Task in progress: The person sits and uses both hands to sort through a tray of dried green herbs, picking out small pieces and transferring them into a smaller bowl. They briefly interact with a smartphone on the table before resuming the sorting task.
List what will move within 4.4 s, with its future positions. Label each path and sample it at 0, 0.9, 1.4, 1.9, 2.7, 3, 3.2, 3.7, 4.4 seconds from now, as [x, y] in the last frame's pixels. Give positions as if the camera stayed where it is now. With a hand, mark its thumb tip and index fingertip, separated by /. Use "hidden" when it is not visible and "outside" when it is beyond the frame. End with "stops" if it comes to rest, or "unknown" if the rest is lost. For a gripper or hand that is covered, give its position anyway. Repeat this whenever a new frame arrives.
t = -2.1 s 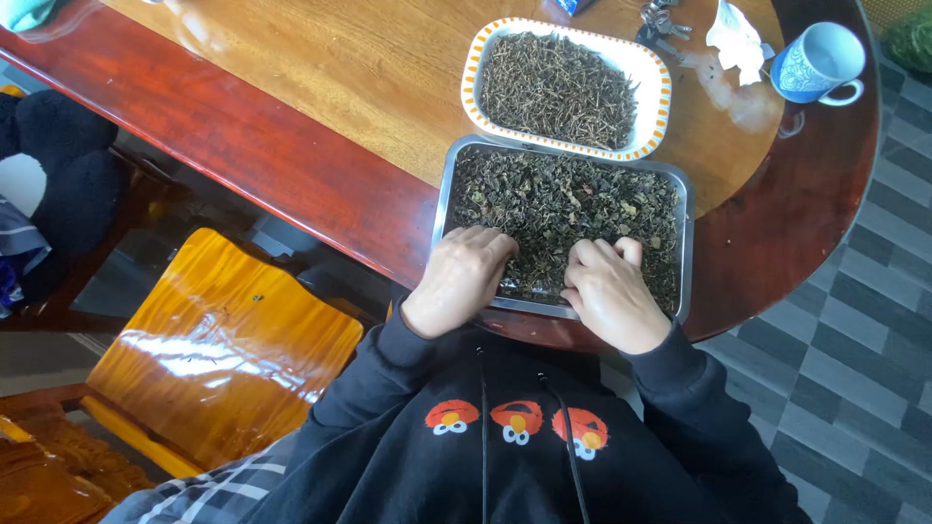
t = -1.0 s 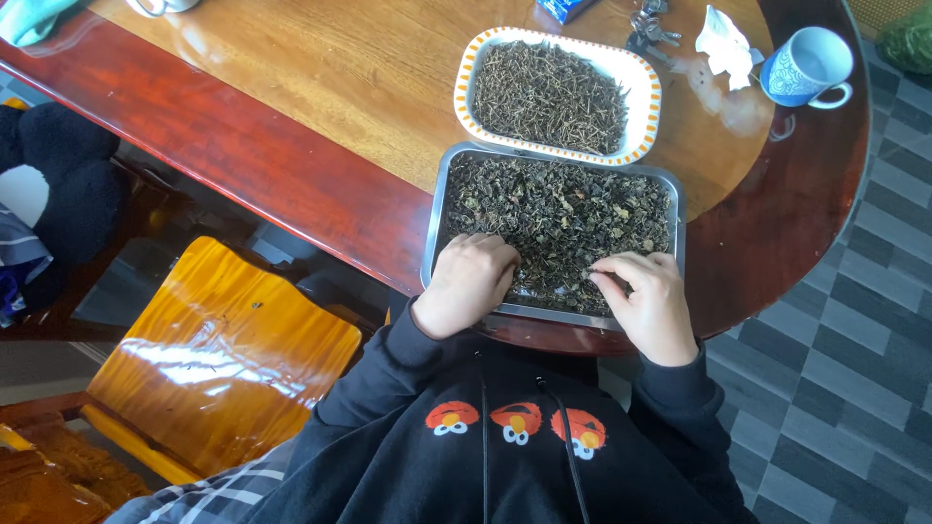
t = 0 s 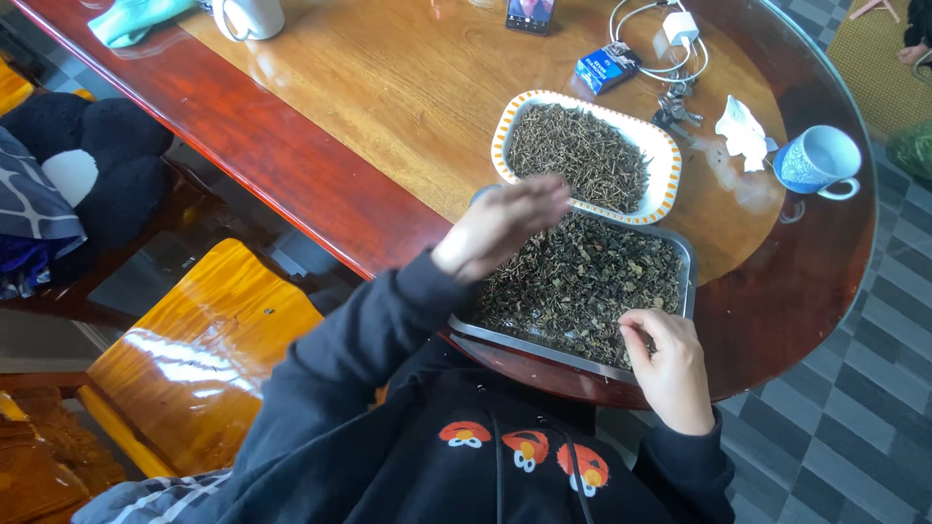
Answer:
small dried herb stem: [620, 322] [634, 300] [629, 188] hidden hidden hidden hidden hidden hidden
small dried herb stem: hidden hidden hidden hidden hidden [587, 302] [592, 295] [614, 218] hidden
left hand: [547, 202]/[560, 181] [583, 322]/[580, 323] [542, 294]/[549, 293] [519, 281]/[520, 274] [515, 280]/[521, 271] [512, 283]/[517, 277] [513, 283]/[519, 279] [514, 285]/[519, 285] [513, 290]/[516, 288]
right hand: [626, 328]/[622, 322] [643, 307]/[635, 300] [639, 215]/[628, 191] [569, 314]/[562, 308] [574, 310]/[572, 311] [590, 306]/[590, 308] [594, 296]/[597, 301] [618, 217]/[622, 220] [580, 293]/[580, 289]

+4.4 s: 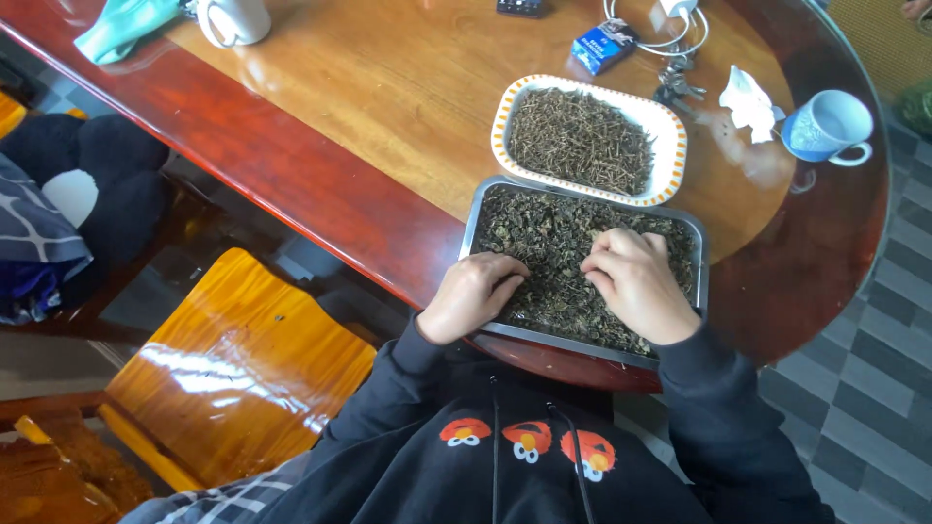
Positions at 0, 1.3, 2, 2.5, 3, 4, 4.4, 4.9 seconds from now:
left hand: [521, 279]/[524, 277] [526, 281]/[528, 280] [524, 282]/[526, 280] [555, 214]/[557, 217] [547, 212]/[549, 211] [535, 298]/[545, 280] [580, 347]/[581, 346] [636, 364]/[629, 350]
right hand: [589, 277]/[589, 273] [578, 261]/[565, 255] [590, 270]/[595, 272] [621, 215]/[621, 216] [632, 252]/[628, 236] [655, 337]/[651, 335] [642, 317]/[636, 299] [672, 321]/[662, 304]

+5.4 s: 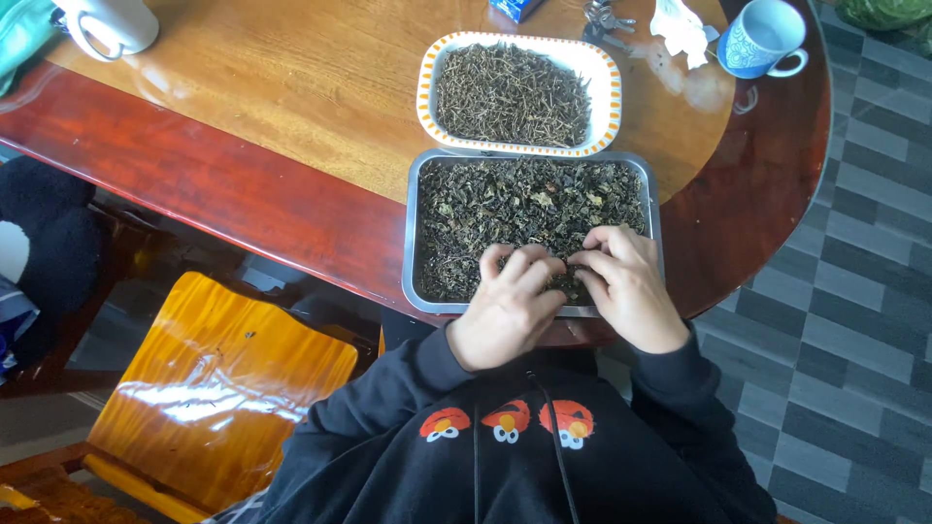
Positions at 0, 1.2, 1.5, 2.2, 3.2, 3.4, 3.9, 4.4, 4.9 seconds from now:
small dried herb stem: hidden [597, 249] [588, 259] [550, 266] [526, 235] [514, 207] hidden hidden hidden
left hand: [564, 303]/[554, 302] [569, 259]/[564, 265] [542, 255]/[537, 257] [519, 261]/[521, 260] [525, 266]/[530, 232] [518, 264]/[511, 201] [498, 261]/[505, 238] [503, 265]/[506, 250] [502, 267]/[506, 254]
right hand: [578, 269]/[577, 266] [601, 253]/[597, 247] [593, 260]/[590, 255] [554, 272]/[551, 269] [532, 236]/[529, 239] [521, 211]/[517, 211] [603, 165]/[600, 143] [581, 279]/[578, 266] [587, 277]/[585, 273]

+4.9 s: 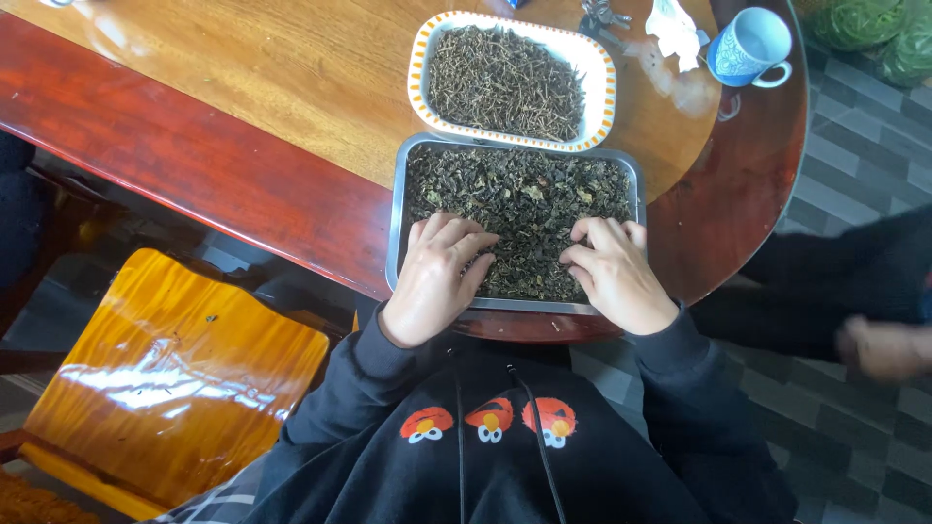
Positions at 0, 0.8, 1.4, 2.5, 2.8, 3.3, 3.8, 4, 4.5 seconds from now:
small dried herb stem: hidden hidden [538, 255] [525, 251] [517, 253] [560, 166] hidden hidden hidden
left hand: [493, 257]/[498, 243] [488, 261]/[492, 249] [533, 264]/[532, 255] [523, 255]/[518, 252] [517, 252]/[505, 252] [481, 242]/[481, 239] [451, 236]/[457, 224] [450, 234]/[459, 224] [454, 245]/[464, 247]
right hand: [573, 271]/[571, 266] [572, 273]/[576, 270] [544, 265]/[543, 261] [533, 253]/[528, 252] [528, 252]/[521, 250] [564, 172]/[561, 167] [538, 230]/[529, 228] [506, 271]/[505, 263] [518, 264]/[519, 264]

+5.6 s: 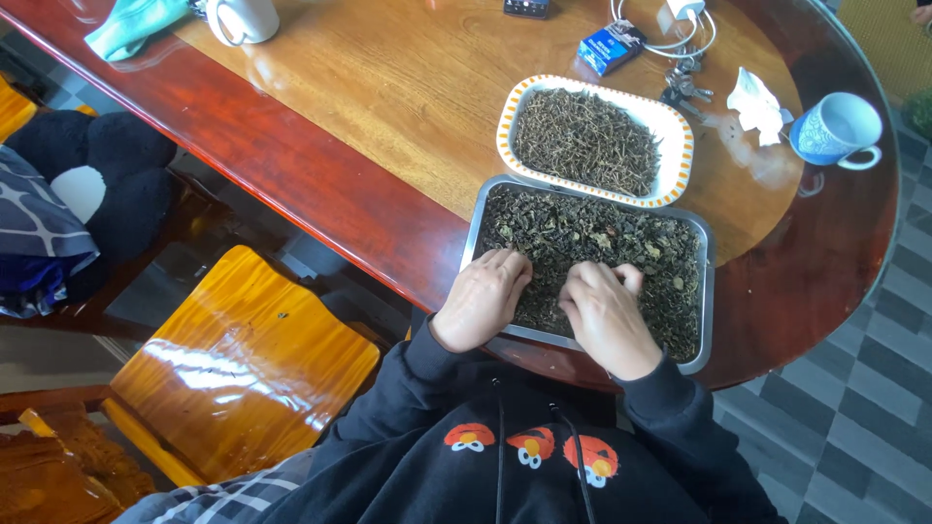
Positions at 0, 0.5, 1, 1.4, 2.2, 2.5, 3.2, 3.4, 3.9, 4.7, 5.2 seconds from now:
small dried herb stem: hidden [612, 294] [645, 306] [647, 307] [637, 197] hidden hidden hidden hidden hidden hidden
small dried herb stem: hidden hidden hidden hidden hidden hidden hidden hidden [660, 287] [628, 300] [656, 298]
left hand: [529, 277]/[525, 276] [534, 242]/[532, 242] [596, 199]/[600, 201] [587, 266]/[587, 271] [543, 288]/[550, 291] [523, 283]/[534, 282] [523, 279]/[543, 275] [514, 272]/[529, 265] [560, 286]/[563, 283] [569, 283]/[565, 281] [547, 282]/[542, 281]
right hand: [565, 307]/[567, 307] [616, 296]/[615, 294] [646, 308]/[652, 309] [647, 308]/[652, 309] [643, 200]/[637, 195] [624, 272]/[616, 244] [618, 306]/[594, 288] [637, 290]/[620, 269] [677, 291]/[663, 285] [629, 308]/[633, 298] [658, 305]/[658, 301]

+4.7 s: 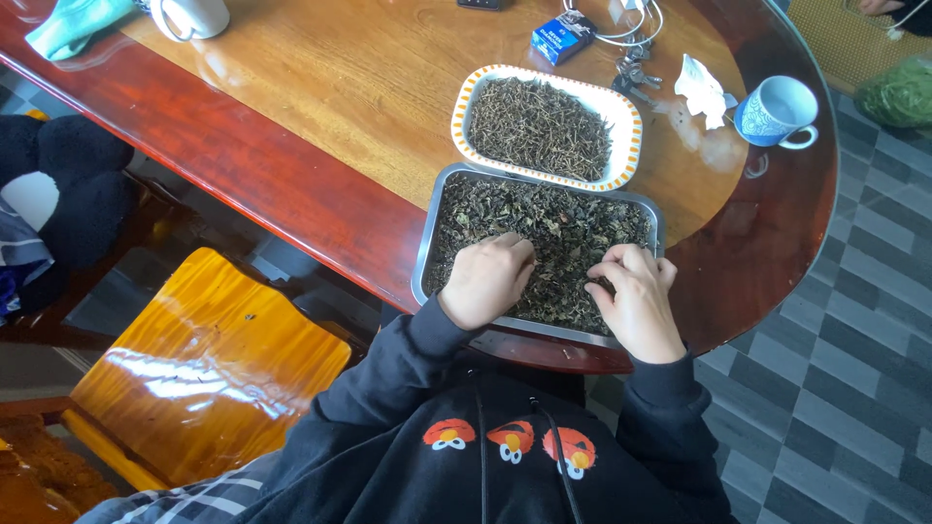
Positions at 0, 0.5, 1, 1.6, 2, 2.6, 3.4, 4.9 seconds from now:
small dried herb stem: [588, 281] [613, 278] [624, 266] [633, 159] hidden hidden hidden hidden
small dried herb stem: hidden hidden hidden hidden hidden [641, 265] [612, 208] hidden
left hand: [530, 267]/[526, 264] [508, 266]/[504, 265] [504, 263]/[499, 262] [487, 259]/[482, 257] [517, 179]/[509, 179] [591, 266]/[596, 263] [558, 261]/[545, 256] [507, 266]/[520, 261]
right hand: [590, 289]/[593, 280] [615, 285]/[615, 280] [630, 270]/[625, 264] [632, 177]/[632, 154] [602, 282]/[598, 272] [641, 266]/[645, 266] [618, 208]/[623, 207] [593, 302]/[595, 301]

